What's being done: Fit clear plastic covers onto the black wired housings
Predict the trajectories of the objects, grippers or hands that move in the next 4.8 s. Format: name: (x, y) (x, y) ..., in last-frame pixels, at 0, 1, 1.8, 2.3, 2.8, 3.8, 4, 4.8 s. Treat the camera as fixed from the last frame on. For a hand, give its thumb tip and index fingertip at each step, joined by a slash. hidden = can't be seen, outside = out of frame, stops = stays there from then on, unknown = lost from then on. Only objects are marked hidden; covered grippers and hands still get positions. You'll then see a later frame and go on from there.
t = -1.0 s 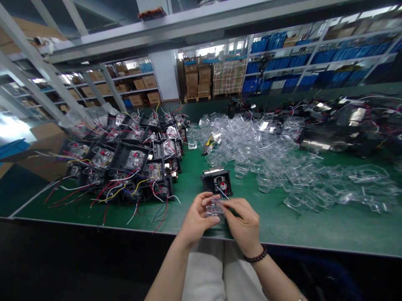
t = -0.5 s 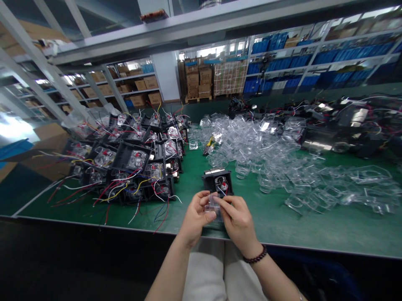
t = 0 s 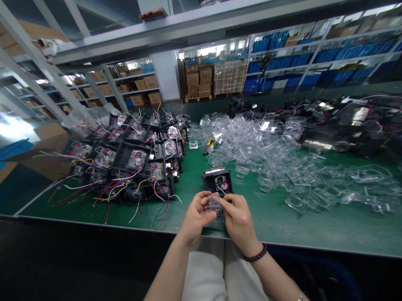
clear plastic cover: (214, 208) (208, 206) (210, 211) (210, 213) (216, 215) (219, 193) (219, 189) (221, 189)
left hand: (217, 215)/(210, 195) (202, 192)/(201, 194) (203, 193)/(204, 197) (205, 196)/(207, 198) (213, 203)/(207, 194) (234, 221)/(221, 195) (218, 204)/(216, 181) (219, 192)/(227, 178)
right hand: (225, 204)/(212, 197) (226, 204)/(222, 202) (222, 203)/(220, 205) (221, 204)/(218, 204) (219, 208)/(223, 213) (229, 202)/(223, 197) (228, 203)/(221, 199) (230, 192)/(234, 178)

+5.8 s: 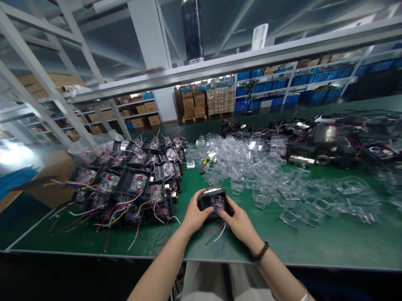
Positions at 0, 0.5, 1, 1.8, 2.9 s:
clear plastic cover: (217, 203) (217, 204) (219, 205) (216, 206) (100, 158)
black housing with red, white and blue wires: (213, 202) (213, 202) (214, 203) (211, 204) (91, 160)
left hand: (213, 208)/(206, 190) (215, 210)/(205, 188) (218, 214)/(206, 189) (216, 212)/(206, 197) (104, 160)/(87, 154)
right hand: (218, 209)/(219, 193) (219, 211)/(220, 193) (221, 210)/(221, 193) (217, 210)/(219, 204) unknown

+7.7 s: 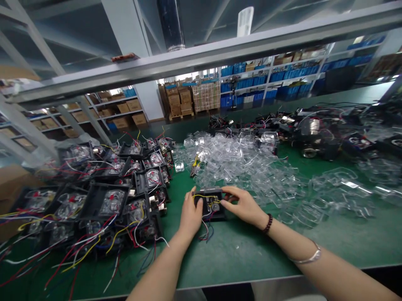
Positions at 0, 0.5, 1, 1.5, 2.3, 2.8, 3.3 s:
left hand: (200, 199)/(198, 188) (209, 205)/(212, 202) (215, 211)/(215, 209) (216, 217)/(215, 221) (223, 229)/(225, 231) (214, 218)/(213, 217) (213, 217)/(213, 215)

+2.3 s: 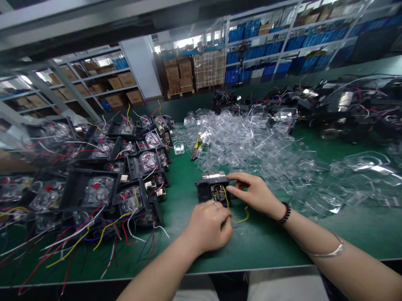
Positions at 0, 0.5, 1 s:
left hand: (227, 217)/(229, 219) (216, 204)/(216, 204) (215, 203)/(215, 202)

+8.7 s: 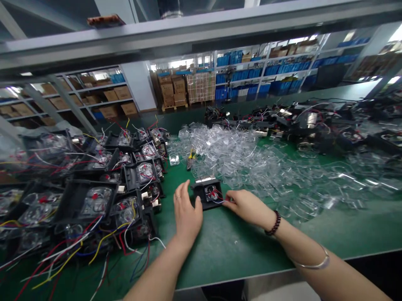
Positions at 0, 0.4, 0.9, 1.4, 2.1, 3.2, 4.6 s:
left hand: (196, 198)/(192, 183) (223, 214)/(226, 213) (209, 200)/(211, 202) (218, 203)/(214, 209) (212, 202)/(214, 203) (216, 206)/(218, 201) (211, 197)/(214, 203)
right hand: (223, 204)/(226, 207) (235, 196)/(229, 201) (213, 212)/(205, 208) (215, 210)/(216, 217) (217, 206)/(220, 215) (218, 203)/(219, 201) (217, 203)/(216, 209)

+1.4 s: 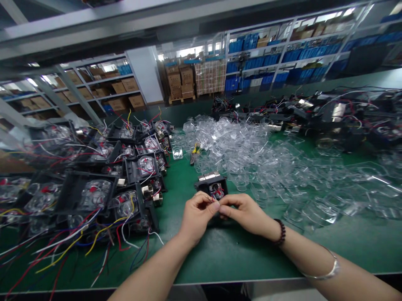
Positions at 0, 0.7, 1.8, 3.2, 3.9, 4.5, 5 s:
left hand: (220, 201)/(216, 207) (214, 200)/(217, 201) (218, 204)/(220, 199) (213, 195)/(216, 200) (218, 202)/(220, 201) (213, 200)/(217, 199) (211, 199)/(210, 208)
right hand: (216, 208)/(217, 215) (219, 205)/(222, 214) (220, 202)/(222, 199) (219, 202)/(218, 207) (220, 200)/(221, 208) (220, 200)/(217, 208) (218, 202)/(215, 209)

